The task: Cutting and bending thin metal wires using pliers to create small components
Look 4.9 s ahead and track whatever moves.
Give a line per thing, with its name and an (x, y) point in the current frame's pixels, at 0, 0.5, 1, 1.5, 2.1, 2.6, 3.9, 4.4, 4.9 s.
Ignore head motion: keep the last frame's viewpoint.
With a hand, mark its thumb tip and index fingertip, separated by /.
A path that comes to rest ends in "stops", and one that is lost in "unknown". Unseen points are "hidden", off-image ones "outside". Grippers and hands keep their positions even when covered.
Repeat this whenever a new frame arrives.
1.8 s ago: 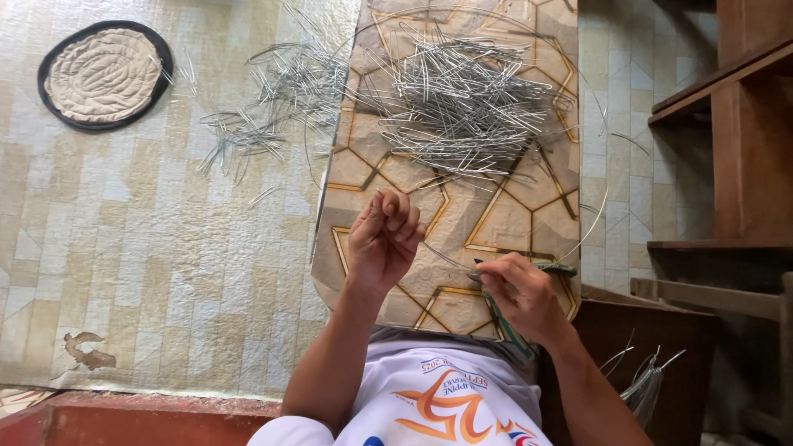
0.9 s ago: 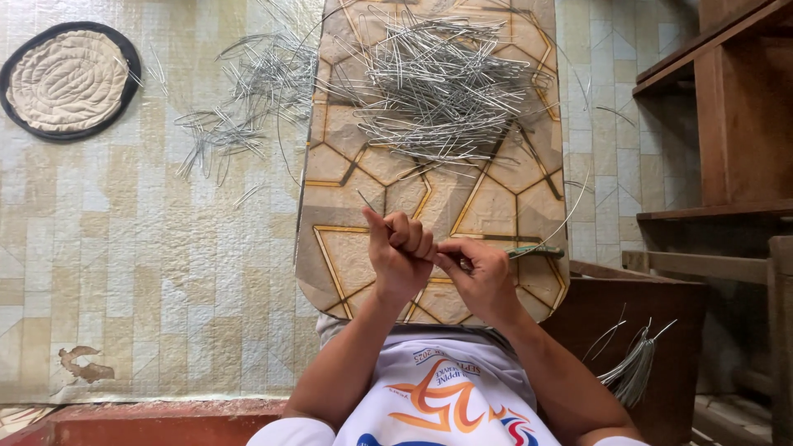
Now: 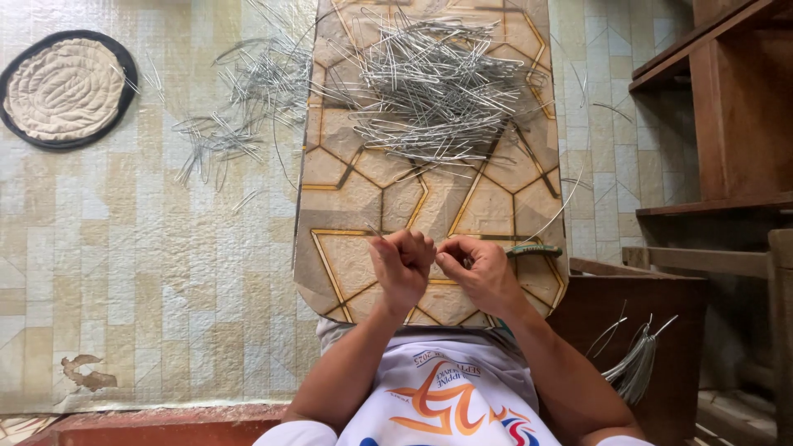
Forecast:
long curved metal wire: (585, 134) (592, 130) (595, 135) (590, 132) (605, 137) (612, 142) (591, 195) (605, 195) (599, 185)
short wire piece: (377, 237) (411, 227) (403, 202) (397, 182) stops
left hand: (369, 240)/(404, 265) (414, 242)/(447, 251) (418, 242)/(413, 226) (443, 251)/(448, 252) (498, 284)/(500, 281) (502, 290)/(495, 285) (504, 290)/(494, 286) (440, 277)/(438, 271) (462, 267)/(460, 271)
right hand: (439, 256)/(435, 258) (441, 256)/(439, 258) (443, 246)/(440, 245) (449, 249)/(449, 243) (493, 282)/(529, 255) (497, 279)/(526, 258) (511, 267)/(511, 267) (553, 244)/(553, 236) (508, 257)/(510, 255)

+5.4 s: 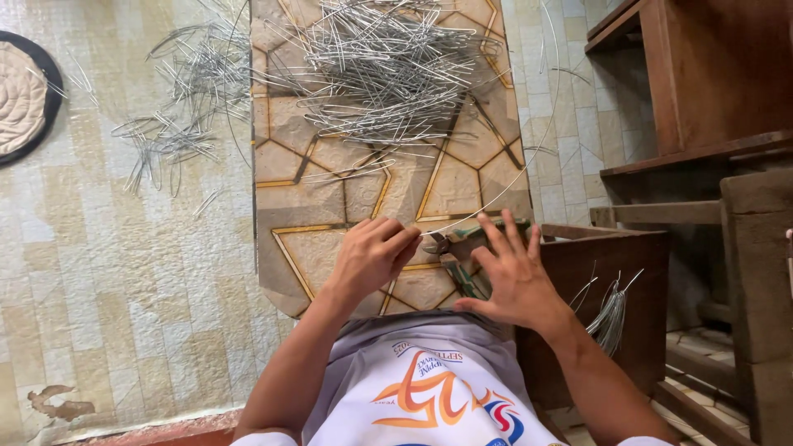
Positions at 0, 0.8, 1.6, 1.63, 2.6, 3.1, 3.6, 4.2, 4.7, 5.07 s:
green-handled cutting pliers: (461, 254) (478, 270) (461, 259) (461, 258) (466, 256) (468, 249) (437, 262) (452, 293) stops
long curved metal wire: (545, 136) (542, 130) (542, 127) (542, 126) (555, 132) (524, 147) (526, 106) (532, 75) (543, 87) (541, 134)
short wire piece: hidden hidden hidden hidden hidden hidden (405, 224) (412, 140) hidden hidden
left hand: (418, 237)/(419, 237) (414, 232)/(416, 230) (415, 235)/(414, 235) (415, 235)/(414, 236) (434, 247)/(431, 250) (436, 244)/(430, 251) (399, 229)/(398, 228) (427, 141)/(419, 107) (389, 172)/(386, 170) (385, 170)/(384, 162)
right hand: (449, 309)/(477, 256) (501, 271)/(492, 274) (468, 274)/(465, 267) (468, 272)/(466, 262) (458, 305)/(478, 291) (470, 270)/(492, 287) (458, 282)/(467, 251) (526, 182)/(517, 176) (471, 213)/(475, 210) (436, 218)/(435, 215)

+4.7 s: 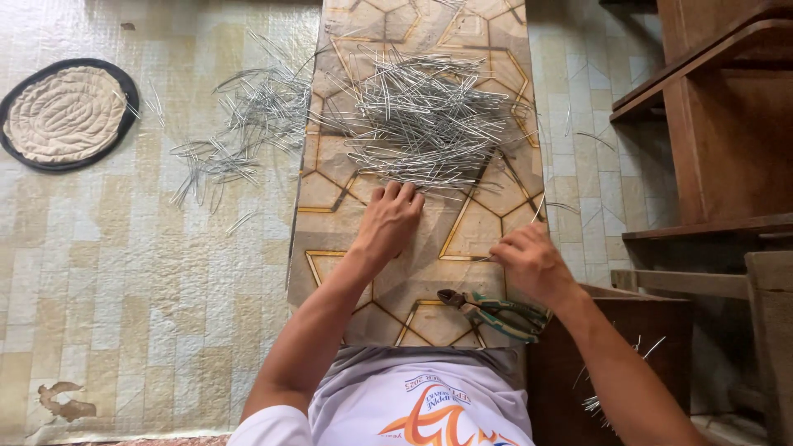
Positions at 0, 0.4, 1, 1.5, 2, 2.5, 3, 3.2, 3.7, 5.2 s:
long curved metal wire: (564, 149) (561, 188) (556, 159) (549, 160) (551, 159) (548, 161) (553, 168) (549, 173) (538, 178) (545, 180)
short wire piece: hidden hidden (397, 218) (404, 226) (408, 230) (400, 230) (383, 230) (361, 222) (373, 244) hidden
left hand: (417, 211)/(414, 208) (416, 207)/(415, 200) (388, 219)/(391, 205) (392, 224)/(398, 209) (393, 226)/(403, 211) (368, 216)/(374, 212) (353, 211)/(368, 212) (344, 215)/(372, 242) (327, 220)/(358, 244) (402, 232)/(401, 220)
right hand: (490, 256)/(495, 254) (457, 257)/(456, 254) (426, 234)/(424, 230) (422, 239)/(424, 232) (423, 238)/(433, 236) (423, 247)/(425, 231) (419, 250)/(414, 248) (413, 256)/(410, 254) (412, 258)/(408, 257) (421, 262)/(418, 257)

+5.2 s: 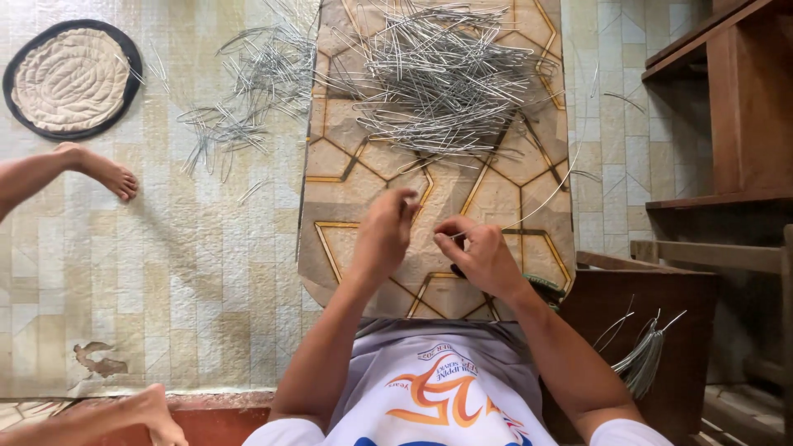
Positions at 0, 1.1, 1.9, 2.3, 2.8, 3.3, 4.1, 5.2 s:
long curved metal wire: (579, 149) (577, 150) (574, 146) (577, 151) (568, 157) (573, 153) (612, 120) (559, 109)
left hand: (417, 204)/(415, 192) (443, 236)/(446, 235) (448, 238)/(455, 236) (456, 241)/(452, 247) (458, 245)/(451, 248) (455, 247)/(460, 240) (468, 217)/(449, 220) (435, 188)/(432, 186)
right hand: (436, 236)/(433, 231) (449, 235)/(461, 226) (440, 240)/(483, 222) (456, 237)/(489, 223) (465, 237)/(485, 226) (526, 209)/(528, 201) (512, 213)/(520, 201) (448, 195)/(453, 189)

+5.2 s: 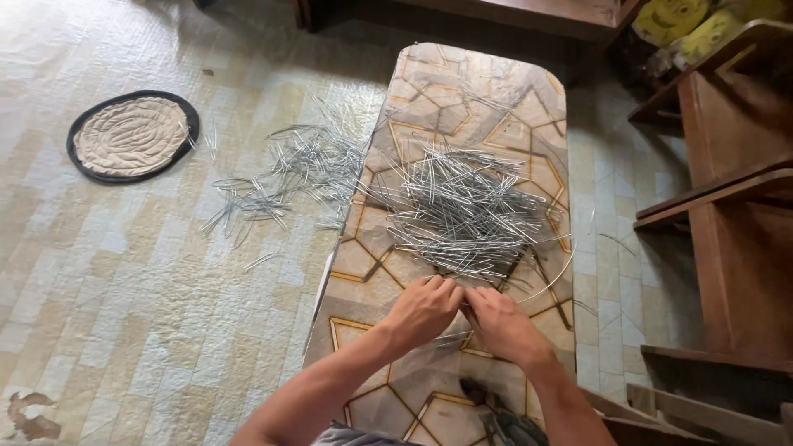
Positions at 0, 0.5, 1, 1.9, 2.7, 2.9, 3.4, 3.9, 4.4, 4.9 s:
long curved metal wire: (571, 258) (581, 261) (586, 258) (588, 262) (574, 248) (575, 248) (563, 255) (569, 260) stops
left hand: (452, 305)/(449, 301) (431, 298)/(431, 293) (440, 295)/(425, 299) (450, 303)/(439, 305) (449, 302)/(448, 299) (449, 306)/(442, 307) (448, 306)/(443, 306) (449, 304)/(438, 308) (438, 305)/(444, 301) (442, 300)/(439, 301)
right hand: (463, 313)/(468, 307) (460, 308)/(458, 299) (472, 302)/(452, 296) (456, 305)/(450, 290) (454, 307)/(452, 285) (456, 307)/(453, 296) (456, 304)/(456, 302) (465, 304)/(457, 291) stops

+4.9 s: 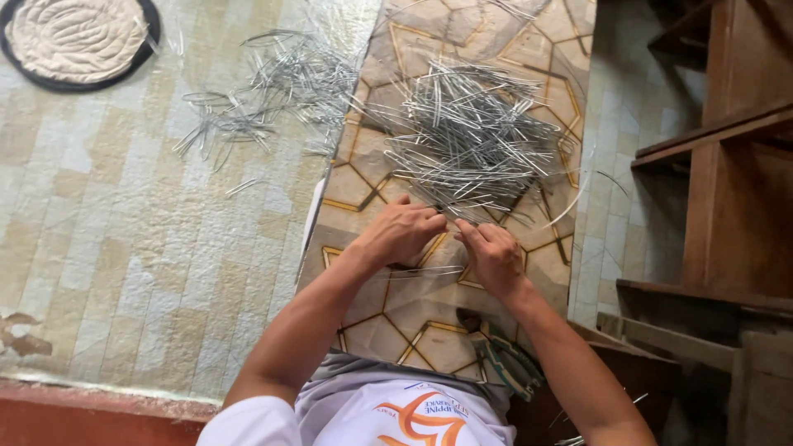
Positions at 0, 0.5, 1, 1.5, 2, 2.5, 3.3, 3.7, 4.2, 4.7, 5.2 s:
green-handled cutting pliers: (498, 351) (498, 351) (498, 351) (498, 351) (498, 351) (498, 351) (498, 351) (493, 344) (504, 302) (499, 291) (499, 286)
long curved metal wire: (576, 198) (588, 204) (592, 208) (578, 202) (591, 205) (594, 211) (585, 196) (585, 202) (596, 196) stops
left hand: (438, 232)/(434, 232) (429, 235)/(424, 234) (438, 233)/(434, 233) (448, 252)/(438, 251) (443, 240)/(434, 240) (443, 245)/(443, 244) (450, 242)/(444, 242) (447, 247)/(444, 244) (447, 248)/(444, 248) stops
right hand: (457, 235)/(454, 220) (464, 240)/(458, 230) (469, 243)/(461, 237) (459, 252)/(456, 251) (466, 245)/(459, 243) (472, 246)/(463, 250) (485, 314)/(504, 286) (492, 367)/(503, 352) (501, 302)/(486, 293) (487, 293)/(477, 296) (486, 296)/(487, 290)

